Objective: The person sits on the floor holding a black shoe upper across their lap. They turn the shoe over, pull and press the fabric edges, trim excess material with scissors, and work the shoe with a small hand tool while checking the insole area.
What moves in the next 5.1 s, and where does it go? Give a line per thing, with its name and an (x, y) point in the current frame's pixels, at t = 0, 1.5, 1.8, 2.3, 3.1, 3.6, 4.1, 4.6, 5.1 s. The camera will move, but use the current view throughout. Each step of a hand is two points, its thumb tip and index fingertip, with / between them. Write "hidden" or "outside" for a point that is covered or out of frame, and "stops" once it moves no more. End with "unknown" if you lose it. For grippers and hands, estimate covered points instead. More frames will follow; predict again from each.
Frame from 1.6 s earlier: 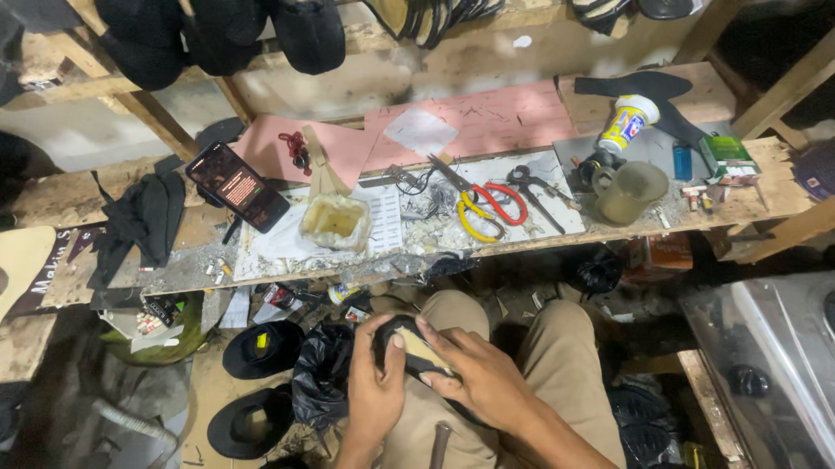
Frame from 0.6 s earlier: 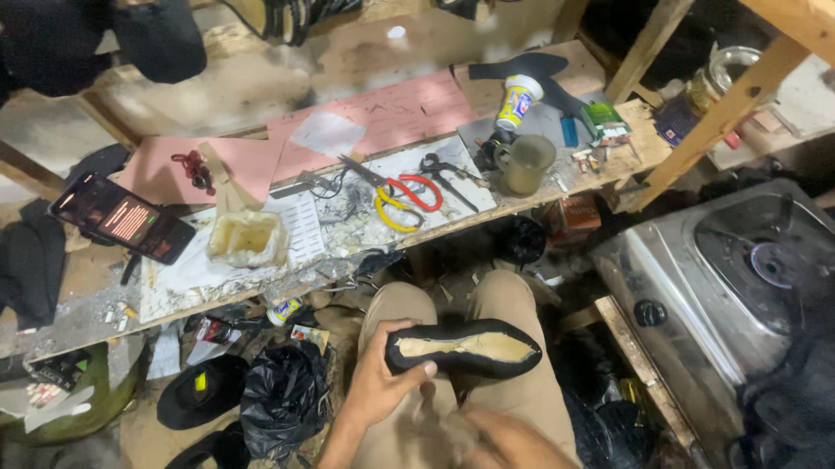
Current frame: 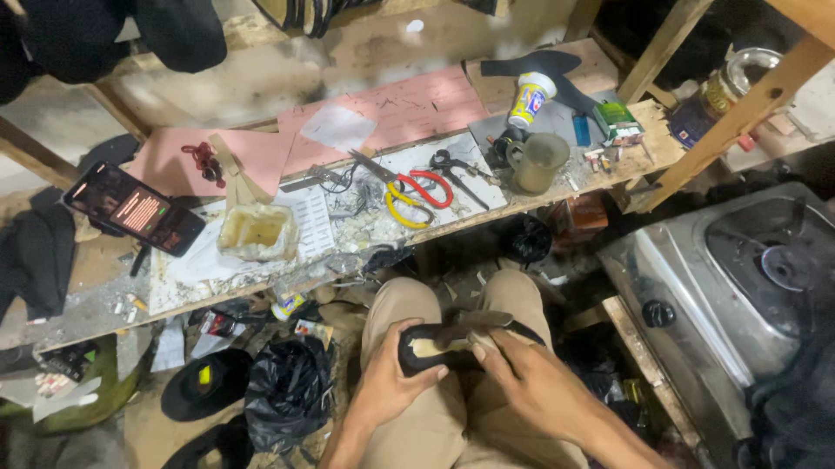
black pointed shoe: (463, 347) (458, 340) (465, 344) (472, 340) (464, 332) (421, 341) (373, 362) (368, 357) (336, 322)
small hammer: (480, 334) (490, 304) (488, 384) (605, 423) (485, 390) hidden hidden hidden hidden
left hand: (442, 370)/(417, 321) (432, 364)/(415, 318) (430, 359)/(415, 322) (467, 370)/(452, 330) (456, 362)/(441, 308) (348, 328)/(425, 297) (282, 310)/(346, 291) (232, 339)/(303, 281) (258, 266)/(330, 264)
right hand: (485, 358)/(483, 352) (497, 344)/(492, 349) (495, 394)/(499, 404) (610, 377)/(579, 363) (499, 415)/(502, 391) (437, 419)/(455, 354) (421, 406)/(427, 353) (434, 360)/(410, 362) (437, 178)/(450, 153)

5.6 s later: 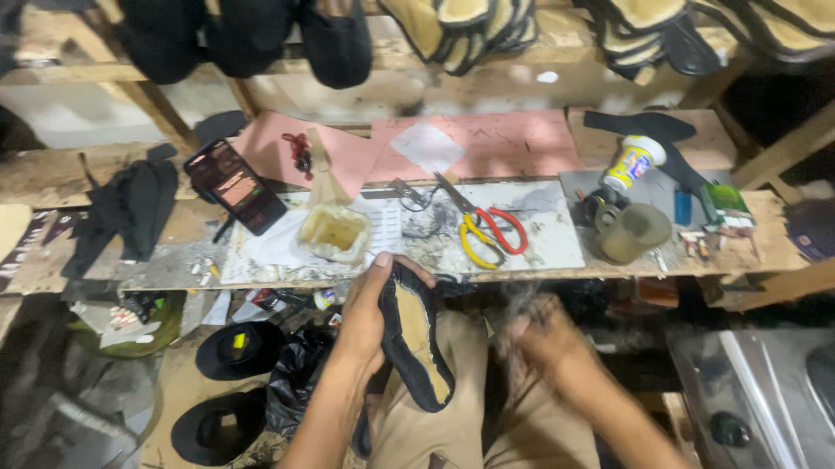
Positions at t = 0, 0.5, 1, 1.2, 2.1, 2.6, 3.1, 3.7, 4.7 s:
black pointed shoe: (415, 336) (451, 351) (430, 352) (438, 356) (505, 357) (513, 401) (429, 410) (445, 405) (403, 414)
black metal pincers: (518, 326) (479, 419) (475, 365) (508, 330) (539, 209) stops
black ruffled strap with metal chain: hidden hidden hidden hidden hidden hidden hidden (88, 220) outside
left hand: (381, 253)/(418, 279) (469, 292)/(476, 299) (398, 277)/(446, 304) (416, 293)/(450, 314) (482, 389)/(473, 320) (450, 378)/(452, 373) (236, 299)/(247, 292) (96, 197)/(86, 183) (419, 399)/(404, 364)
right hand: (514, 329)/(514, 318) (475, 407)/(470, 424) (466, 369)/(448, 375) (492, 294)/(482, 303) (567, 312)/(556, 301) (555, 414)/(547, 359) (436, 423)/(458, 372) (432, 397)/(445, 364) outside

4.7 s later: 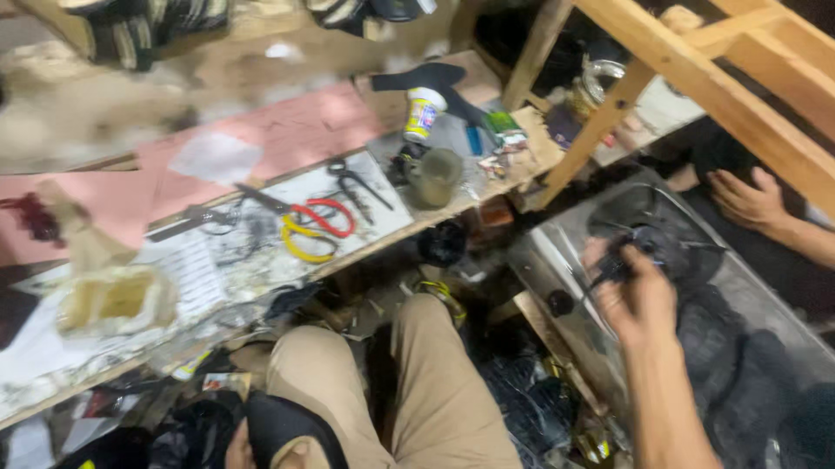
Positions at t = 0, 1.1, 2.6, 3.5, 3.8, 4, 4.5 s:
black pointed shoe: (298, 443) (320, 463) (351, 450) (377, 451) (385, 464) (341, 446) (285, 395)
black ruffled strap with metal chain: (611, 264) (301, 435) (341, 430) (377, 446) outside (360, 414) (304, 361)
left hand: (307, 419)/(280, 394) (267, 458)/(274, 447) (292, 439)/(313, 453) (338, 430)/(349, 439) (355, 437)/(373, 429) (345, 416)/(340, 394) (329, 379)/(285, 357)
right hand: (625, 243)/(608, 236) (332, 404)/(342, 406) (382, 395)/(374, 408) (389, 422)/(373, 393) (403, 446)/(379, 418) (383, 398)/(362, 356) outside

